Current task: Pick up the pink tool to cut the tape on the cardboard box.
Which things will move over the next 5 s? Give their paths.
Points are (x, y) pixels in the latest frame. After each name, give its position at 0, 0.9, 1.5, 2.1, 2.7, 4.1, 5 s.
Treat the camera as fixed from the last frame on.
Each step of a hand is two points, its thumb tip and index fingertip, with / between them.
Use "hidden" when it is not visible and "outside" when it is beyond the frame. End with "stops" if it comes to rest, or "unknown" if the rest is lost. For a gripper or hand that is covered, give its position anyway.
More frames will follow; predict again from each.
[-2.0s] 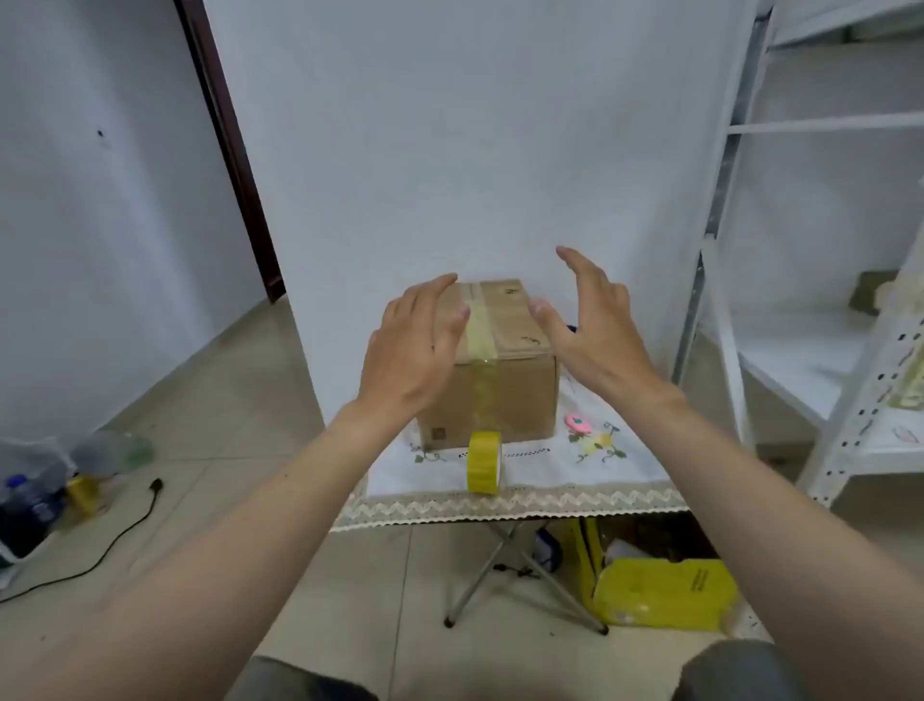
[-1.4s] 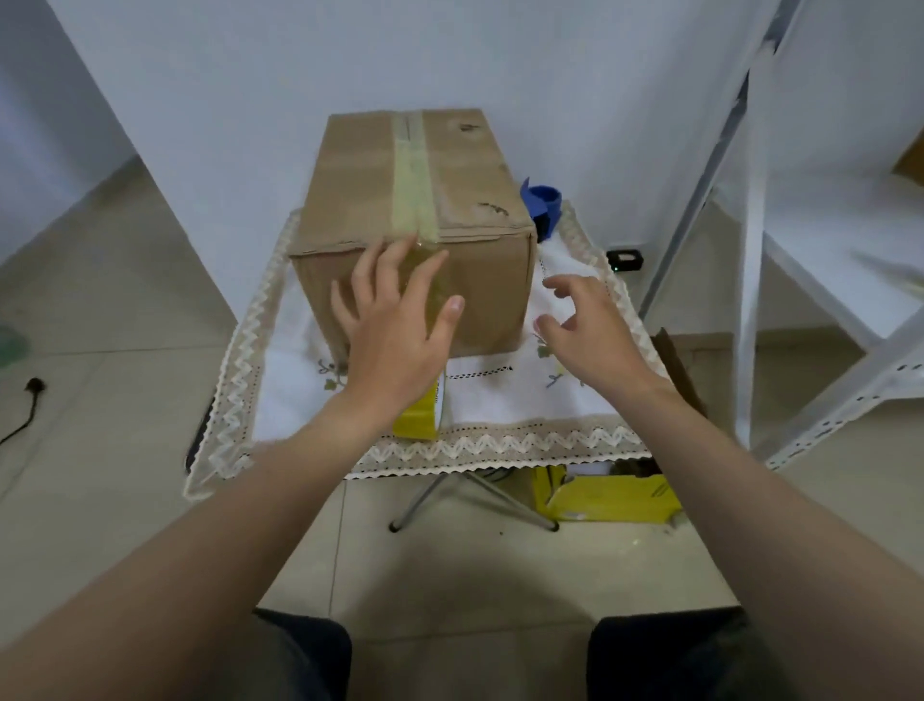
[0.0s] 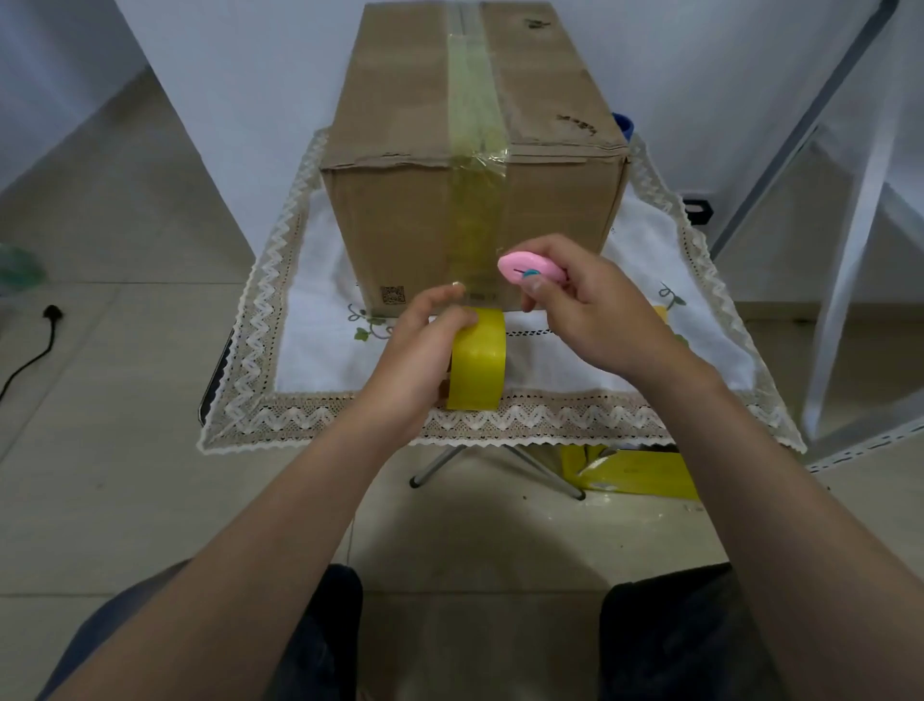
small pink cutter: (530, 267) (536, 284) (536, 270) (507, 278) (491, 297) (516, 295) (633, 285)
yellow tape roll: (476, 358) (468, 360) (463, 364) (466, 362) (476, 374) (474, 373) (489, 373)
left hand: (478, 311)/(478, 283) (474, 274)/(479, 266) (460, 310)/(471, 341) (470, 310)/(439, 314) (482, 339)/(437, 324) (473, 334)/(430, 323) (494, 331)/(449, 314)
right hand: (529, 278)/(508, 264) (515, 295)/(518, 293) (519, 279)/(521, 279) (489, 291)/(492, 284) (470, 310)/(472, 301) (496, 307)/(493, 308) (640, 293)/(641, 273)

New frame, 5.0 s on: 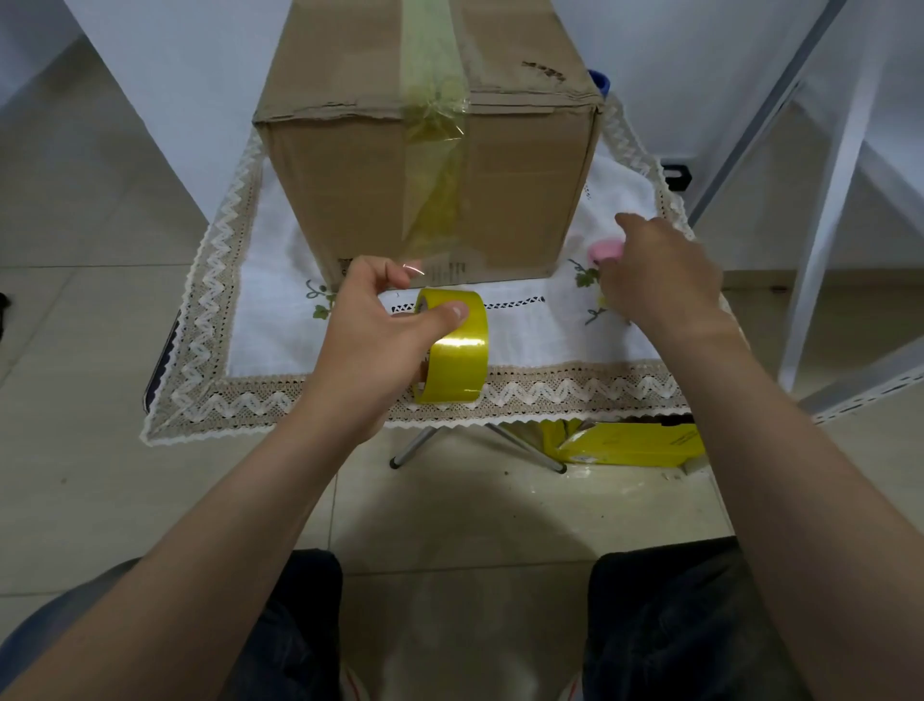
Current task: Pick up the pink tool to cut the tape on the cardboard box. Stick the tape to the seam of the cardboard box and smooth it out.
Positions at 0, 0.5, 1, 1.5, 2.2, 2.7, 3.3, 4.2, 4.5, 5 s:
yellow tape roll: (452, 347) (457, 350) (573, 299) (649, 282) (683, 274) stops
left hand: (459, 303)/(408, 285) (467, 310)/(415, 288) (423, 249)/(400, 268) (439, 267)/(399, 260) (431, 264)/(395, 257) (425, 258)/(392, 258) stops
right hand: (615, 259)/(616, 238) (453, 284)/(480, 332) (534, 261)/(561, 275) (624, 255)/(660, 289) (544, 198)/(578, 129) (428, 126)/(420, 71) (403, 108)/(420, 77) (414, 190)/(426, 85) (427, 101)/(438, 76) (424, 122)/(443, 71)

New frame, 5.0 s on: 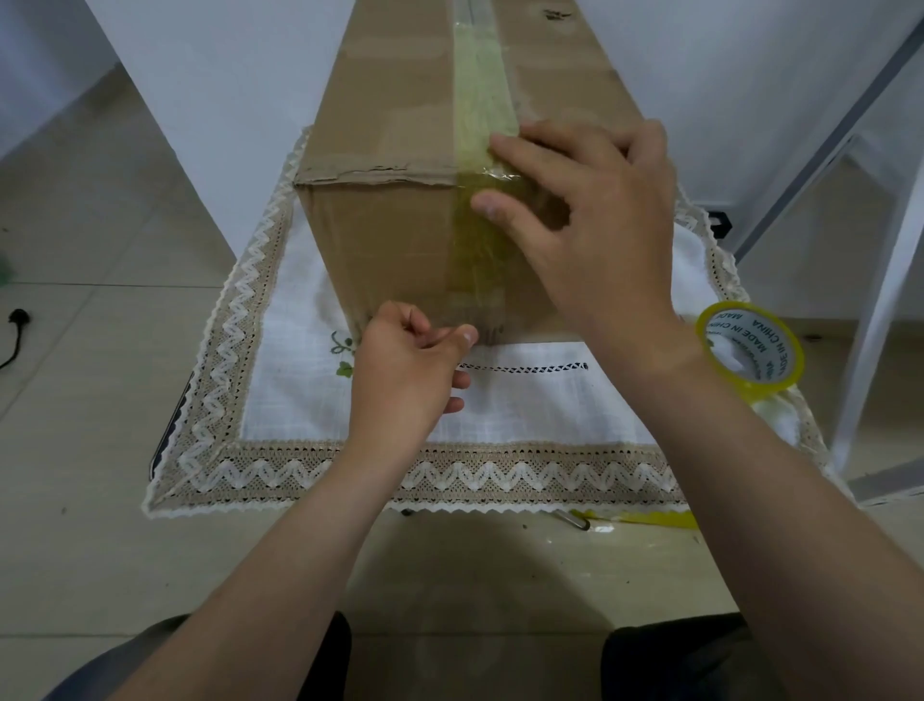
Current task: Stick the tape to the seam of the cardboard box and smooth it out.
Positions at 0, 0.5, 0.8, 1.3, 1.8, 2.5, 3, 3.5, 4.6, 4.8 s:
left hand: (467, 324)/(427, 330) (466, 321)/(427, 326) (465, 323)/(426, 325) (465, 322)/(424, 324) (466, 323)/(426, 323) (466, 320)/(426, 320) (467, 318)/(414, 314) stops
right hand: (482, 189)/(503, 133) (487, 244)/(527, 137) (515, 179)/(527, 133) (508, 201)/(531, 143) (491, 249)/(536, 152) (466, 206)/(543, 161) (465, 211)/(551, 166) (456, 246)/(543, 166) (482, 203)/(549, 165) (478, 269)/(543, 168)

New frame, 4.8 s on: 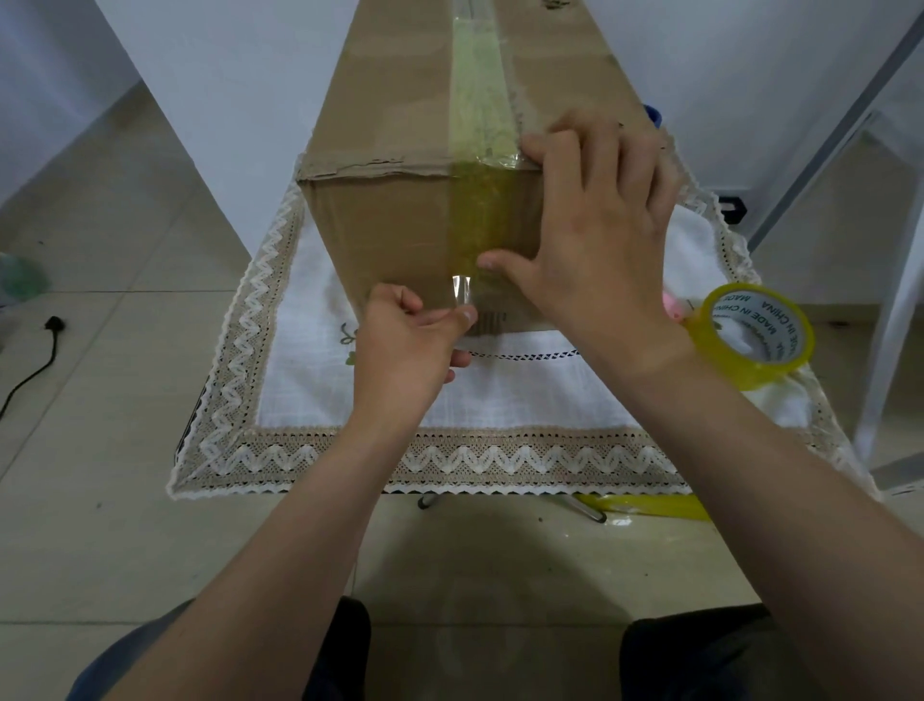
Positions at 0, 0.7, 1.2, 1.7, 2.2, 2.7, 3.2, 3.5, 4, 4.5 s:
left hand: (470, 303)/(420, 304) (464, 302)/(419, 305) (466, 300)/(421, 307) (468, 300)/(425, 309) (470, 297)/(439, 303) (467, 299)/(438, 310) (472, 315)/(437, 320) (458, 333)/(439, 326) (476, 315)/(488, 323) (374, 185)/(430, 177)
right hand: (480, 259)/(540, 156) (495, 251)/(545, 146) (488, 245)/(550, 149) (466, 272)/(545, 160) (461, 290)/(550, 161) (449, 275)/(550, 162) (445, 265)/(551, 160) (447, 281)/(550, 159) (478, 291)/(549, 158) (489, 162)/(511, 138)

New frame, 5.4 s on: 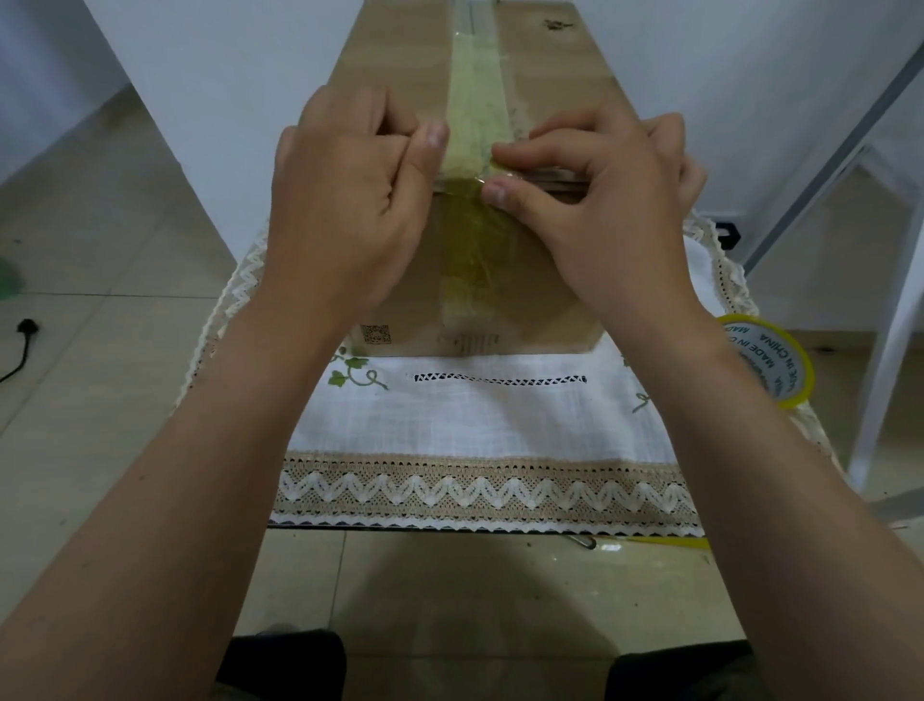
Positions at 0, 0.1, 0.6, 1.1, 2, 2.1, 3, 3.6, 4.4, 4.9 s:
left hand: (422, 112)/(416, 201) (438, 113)/(426, 218) (378, 151)/(448, 152) (415, 117)/(432, 128) (410, 133)/(435, 136) (414, 129)/(432, 144) (422, 133)/(394, 230) (437, 168)/(433, 239) (480, 211)/(414, 224) (484, 292)/(405, 243)
right hand: (481, 165)/(497, 145) (483, 167)/(496, 146) (485, 166)/(497, 148) (471, 160)/(500, 152) (487, 172)/(504, 155) (481, 173)/(503, 155) (444, 281)/(518, 166) (477, 261)/(527, 160) (493, 187)/(528, 157) (480, 267)/(536, 162)

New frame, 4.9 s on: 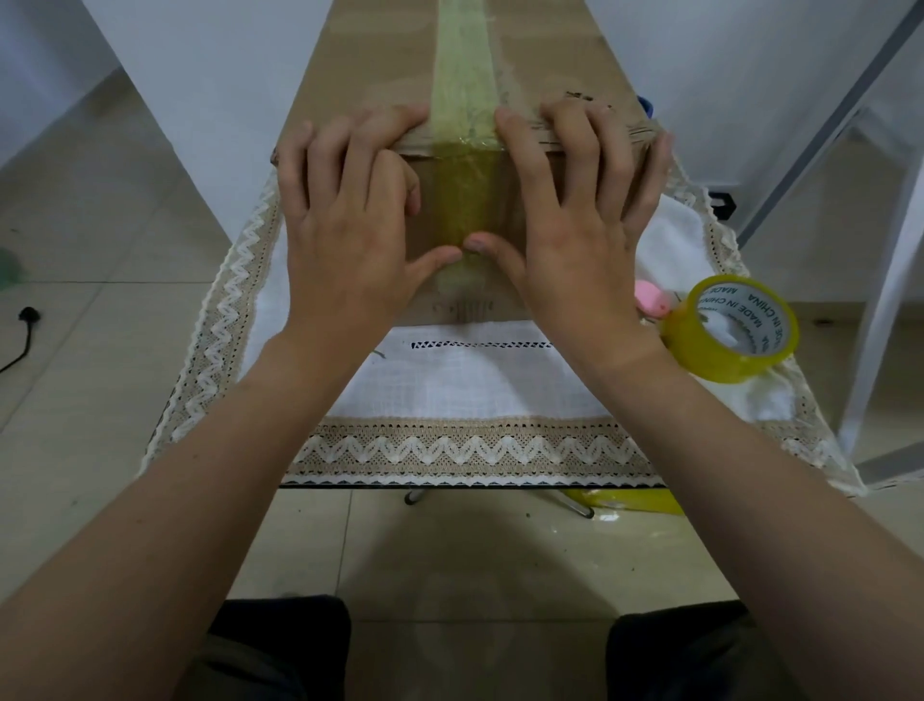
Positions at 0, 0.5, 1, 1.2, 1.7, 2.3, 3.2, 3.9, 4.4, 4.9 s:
left hand: (473, 252)/(394, 205) (486, 244)/(391, 200) (457, 288)/(396, 195) (468, 260)/(393, 195) (485, 242)/(391, 185) (465, 244)/(398, 182) (456, 132)/(402, 160) (470, 274)/(399, 211) (477, 266)/(403, 213) (476, 266)/(403, 211)
right hand: (469, 229)/(521, 119) (476, 214)/(527, 128) (472, 289)/(531, 130) (442, 265)/(525, 128) (479, 277)/(524, 128) (475, 204)/(509, 125) (478, 130)/(507, 136) (469, 227)/(536, 127) (469, 270)/(534, 126) (475, 271)/(537, 129)

